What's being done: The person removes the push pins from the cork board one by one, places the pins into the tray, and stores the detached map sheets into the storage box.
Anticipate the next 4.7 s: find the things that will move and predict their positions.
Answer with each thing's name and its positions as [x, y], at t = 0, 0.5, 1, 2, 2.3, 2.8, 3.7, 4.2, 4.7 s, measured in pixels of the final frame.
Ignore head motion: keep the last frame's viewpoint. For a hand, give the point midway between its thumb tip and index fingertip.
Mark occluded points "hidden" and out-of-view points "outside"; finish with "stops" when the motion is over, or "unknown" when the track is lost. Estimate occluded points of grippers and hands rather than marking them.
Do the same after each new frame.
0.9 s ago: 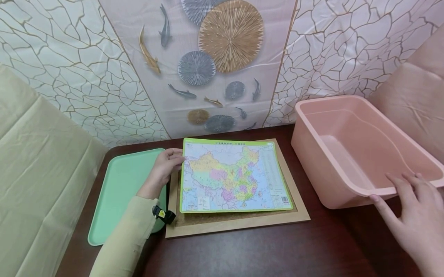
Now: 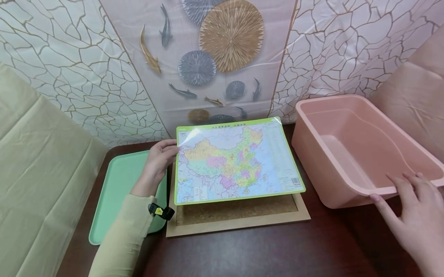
green-bordered China map sheet: [234, 159] [246, 155] [266, 151] [295, 150] [301, 148] [304, 145] [319, 140] [329, 141] [333, 145]
left hand: [184, 145] [191, 140] [208, 137] [234, 129] [238, 127] [242, 123] [266, 117] [288, 117] [296, 117]

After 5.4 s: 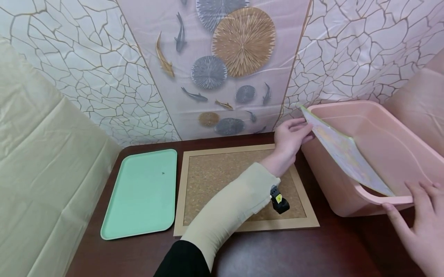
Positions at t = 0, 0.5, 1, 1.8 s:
green-bordered China map sheet: [345, 154] [346, 156] [349, 156] [354, 163]

